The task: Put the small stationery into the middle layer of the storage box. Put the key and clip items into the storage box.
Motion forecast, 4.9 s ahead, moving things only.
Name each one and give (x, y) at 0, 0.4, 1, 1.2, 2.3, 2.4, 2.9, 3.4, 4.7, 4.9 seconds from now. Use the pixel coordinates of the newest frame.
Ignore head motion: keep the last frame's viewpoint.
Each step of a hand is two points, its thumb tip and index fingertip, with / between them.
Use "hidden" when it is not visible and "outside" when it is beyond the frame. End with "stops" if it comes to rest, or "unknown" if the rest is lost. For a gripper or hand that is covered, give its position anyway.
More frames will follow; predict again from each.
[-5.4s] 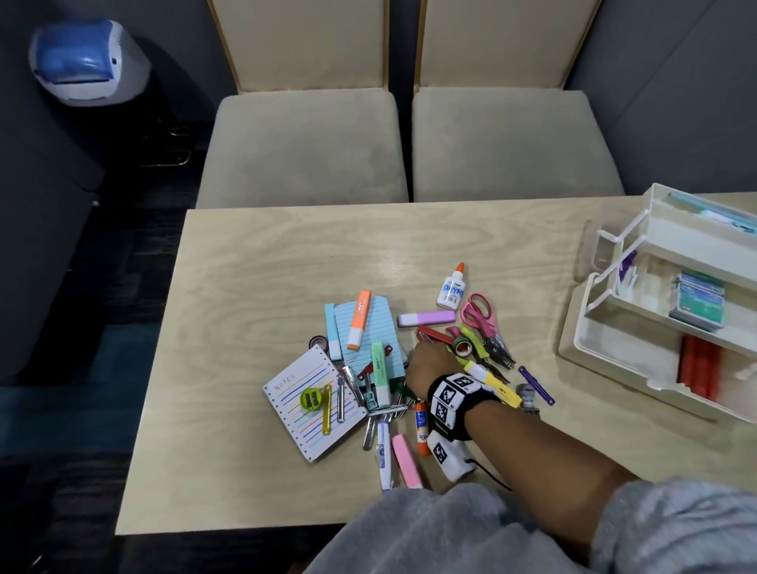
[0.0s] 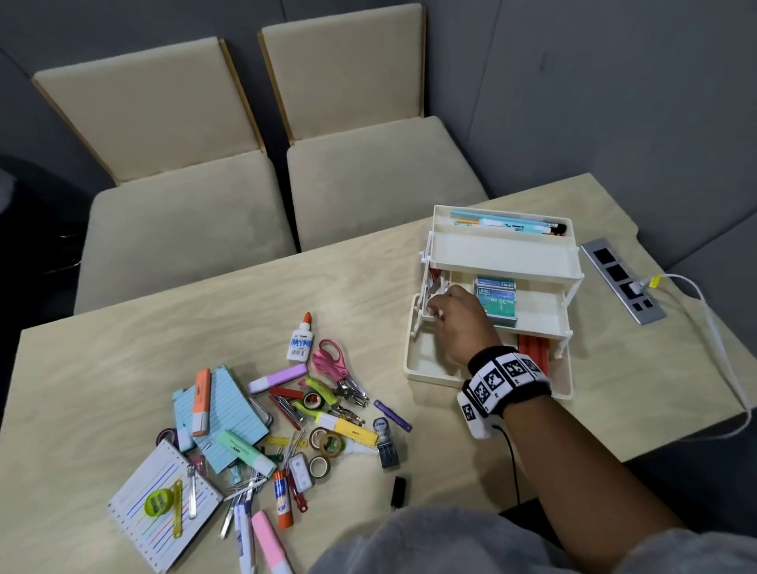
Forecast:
bunch of metal paper clips: (245, 489) (245, 489) (245, 489) (245, 489) (247, 487) (250, 485) (252, 476) (271, 448) (368, 394) (367, 384)

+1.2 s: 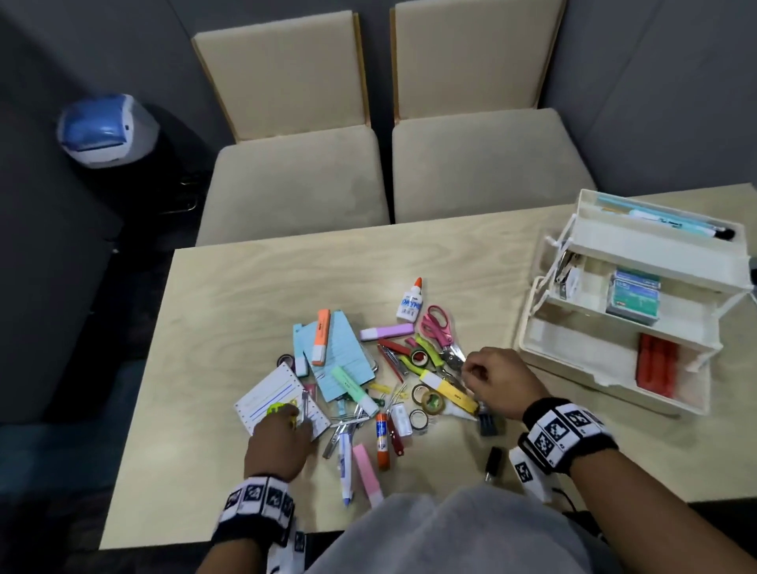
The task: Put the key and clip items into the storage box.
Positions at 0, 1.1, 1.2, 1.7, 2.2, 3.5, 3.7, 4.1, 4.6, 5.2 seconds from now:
bunch of metal paper clips: (349, 424) (353, 420) (356, 419) (356, 412) (395, 387) (491, 359) (490, 350) (495, 343) (575, 279) (565, 266)
left hand: (309, 422)/(302, 419) (348, 419)/(336, 426) (365, 421)/(349, 421) (347, 414)/(347, 417) (385, 388)/(394, 393) (492, 384)/(507, 367) (474, 367)/(483, 356) (497, 371)/(486, 369) (419, 360)/(420, 355) (342, 435)/(339, 420)
right hand: (466, 377)/(465, 381) (431, 415)/(431, 418) (437, 417)/(436, 420) (458, 411)/(458, 415) (422, 386)/(415, 362) (483, 362)/(473, 352) (478, 359)/(471, 349) (485, 343)/(473, 345) (579, 290)/(566, 296) (565, 278)/(561, 277)

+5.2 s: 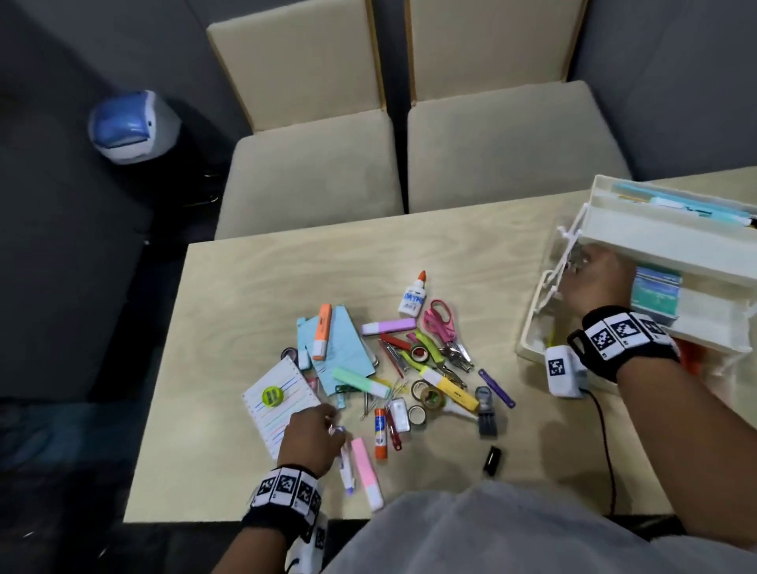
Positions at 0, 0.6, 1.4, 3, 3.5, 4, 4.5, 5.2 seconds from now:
green highlighter: (361, 382) (361, 382) (361, 382) (361, 382) (361, 382) (361, 382) (341, 388) (317, 398)
green and silver paper clips: hidden hidden hidden hidden hidden (339, 403) (356, 403) hidden
small white rectangular case: (399, 414) (399, 414) (399, 414) (399, 414) (399, 414) (399, 414) (403, 441) (400, 450)
left hand: (339, 430)/(338, 415) (364, 411)/(348, 422) (359, 411)/(358, 414) (360, 430)/(360, 405) (322, 420)/(322, 424) (315, 411)/(317, 407) (341, 407)/(347, 400) (350, 418)/(351, 408)
right hand: (573, 273)/(570, 272) (549, 322)/(547, 323) (537, 339)/(541, 336) (501, 314)/(502, 314) (369, 411)/(371, 406) (396, 403)/(387, 387) (401, 400)/(391, 391) (405, 402)/(399, 395)

